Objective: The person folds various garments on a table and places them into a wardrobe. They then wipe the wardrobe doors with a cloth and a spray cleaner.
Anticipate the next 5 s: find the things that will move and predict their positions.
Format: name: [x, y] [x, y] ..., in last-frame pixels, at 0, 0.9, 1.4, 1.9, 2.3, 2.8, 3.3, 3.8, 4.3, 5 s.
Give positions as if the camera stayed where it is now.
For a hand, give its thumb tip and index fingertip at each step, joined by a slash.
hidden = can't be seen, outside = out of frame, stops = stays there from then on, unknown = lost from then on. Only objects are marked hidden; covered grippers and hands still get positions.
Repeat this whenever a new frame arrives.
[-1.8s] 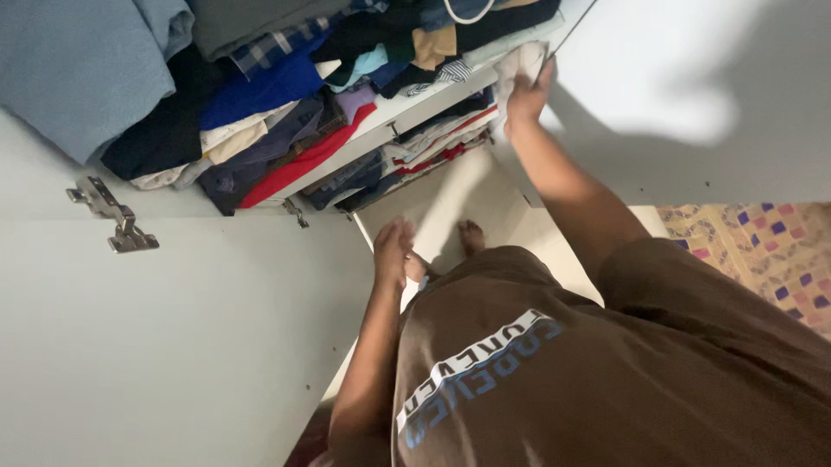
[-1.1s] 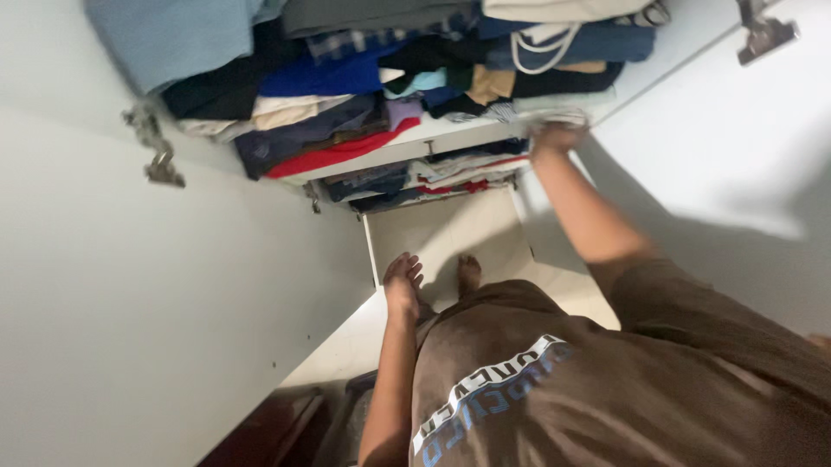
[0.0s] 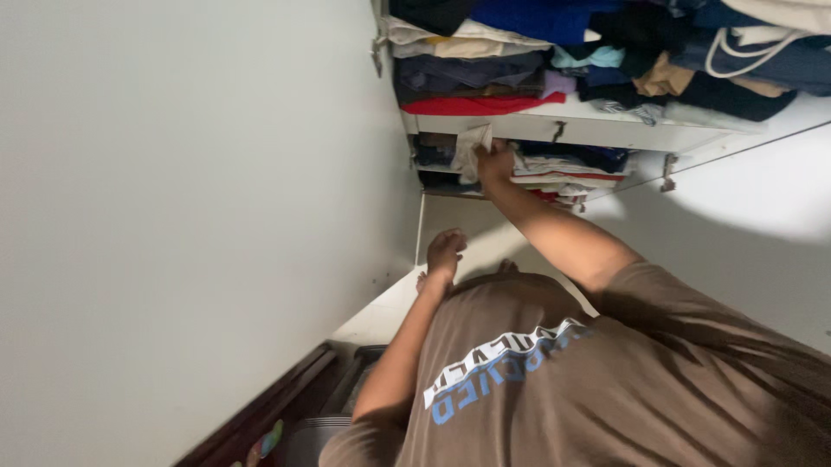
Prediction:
white cleaning cloth: [471, 149] [410, 130] [426, 130] [574, 142] [692, 141] [677, 143] [708, 136] [612, 147] [620, 205] outside
left hand: [457, 235]/[461, 232] [426, 281]/[429, 278] [426, 279]/[430, 278] [454, 256]/[459, 256] [463, 255]/[468, 255] [486, 246]/[489, 247] [488, 247]/[491, 249] [496, 250]/[499, 253] [508, 256]/[513, 258] [411, 344]/[402, 344]
right hand: [476, 146]/[481, 143] [414, 140]/[414, 135] [436, 127]/[441, 128] [589, 135]/[595, 142] [677, 135]/[692, 136] [684, 134]/[712, 125] [715, 134]/[724, 127] [633, 133]/[626, 132] [641, 190]/[630, 181] outside

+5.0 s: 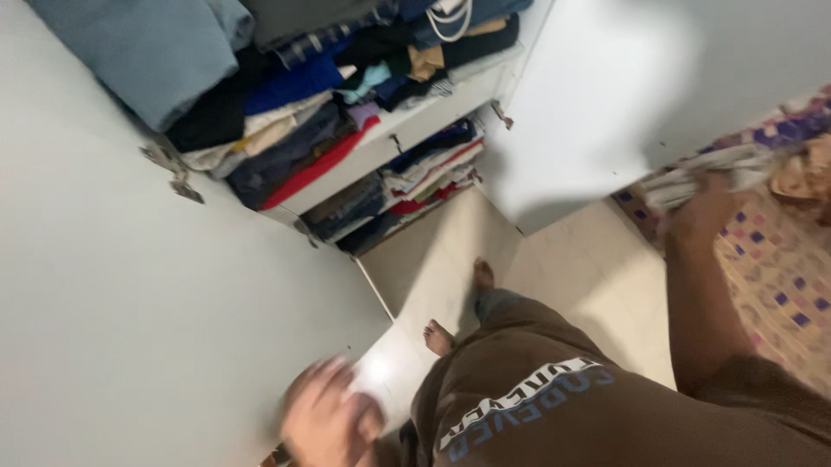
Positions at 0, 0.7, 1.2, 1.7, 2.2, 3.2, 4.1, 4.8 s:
white cleaning cloth: [701, 176] [748, 136] [705, 155] [637, 196] [534, 193] [445, 152] [423, 129] [424, 131]
wood-grain wardrobe door: [143, 311] [158, 319] [159, 323] [165, 294] [240, 127] [262, 109] [239, 82] [248, 90]
wood-grain wardrobe door: [636, 91] [638, 73] [640, 71] [633, 80] [557, 66] [487, 31] [491, 8] [488, 36]
left hand: [362, 386]/[356, 392] [283, 392]/[275, 384] [325, 358]/[316, 350] [373, 317]/[375, 311] [402, 249]/[421, 254] [407, 159]/[416, 174] [392, 131]/[401, 147] [396, 181]/[389, 185]
right hand: [703, 168]/[718, 155] [789, 94]/[762, 90] [733, 99]/[701, 93] [648, 150]/[625, 156] [532, 174]/[521, 177] [437, 144]/[431, 146] [412, 122]/[410, 132] [413, 123]/[412, 136]

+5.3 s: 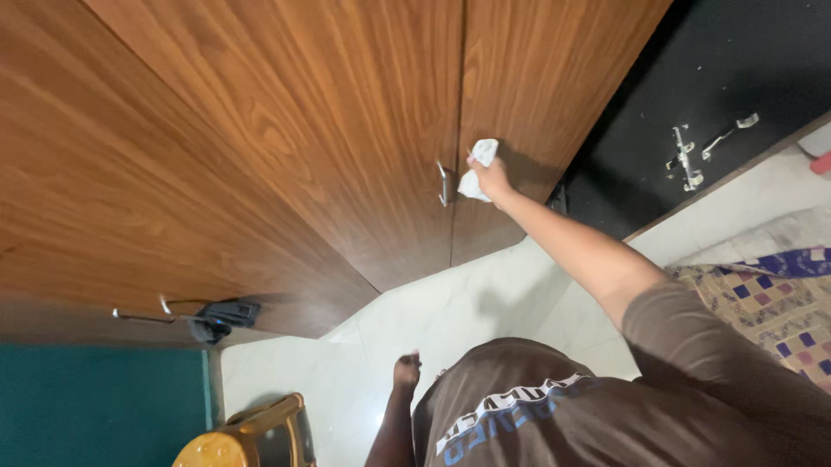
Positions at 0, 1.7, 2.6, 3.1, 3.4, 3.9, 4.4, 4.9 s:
white cleaning cloth: [478, 170] [443, 307] [567, 139] [477, 152] [430, 159] [367, 99] [399, 131] [321, 197]
spray bottle with yellow and green trigger: hidden hidden [415, 279] [429, 272] [424, 277] [440, 291] [416, 322] [372, 344]
right hand: [471, 159]/[472, 158] [433, 301]/[435, 298] [572, 143]/[584, 116] unknown

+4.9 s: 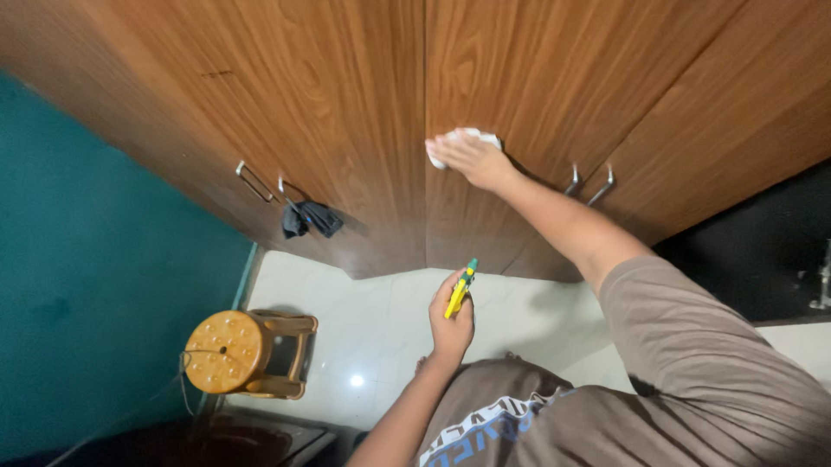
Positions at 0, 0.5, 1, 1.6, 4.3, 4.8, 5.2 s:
white cleaning cloth: [461, 144] [497, 90] [495, 140] [516, 43] outside [663, 204] [647, 381]
spray bottle with yellow and green trigger: [461, 293] [438, 300] [451, 298] [494, 288] [548, 281] [553, 268] [595, 244]
left hand: [462, 299]/[464, 272] [440, 307]/[438, 283] [453, 305]/[454, 276] [492, 294]/[504, 265] [547, 290]/[563, 262] [558, 275]/[567, 252] [598, 253]/[610, 230]
right hand: [466, 158]/[436, 144] [474, 108]/[463, 86] [488, 150]/[462, 137] [499, 55]/[483, 31] outside [678, 199]/[688, 192] [640, 360]/[639, 365]

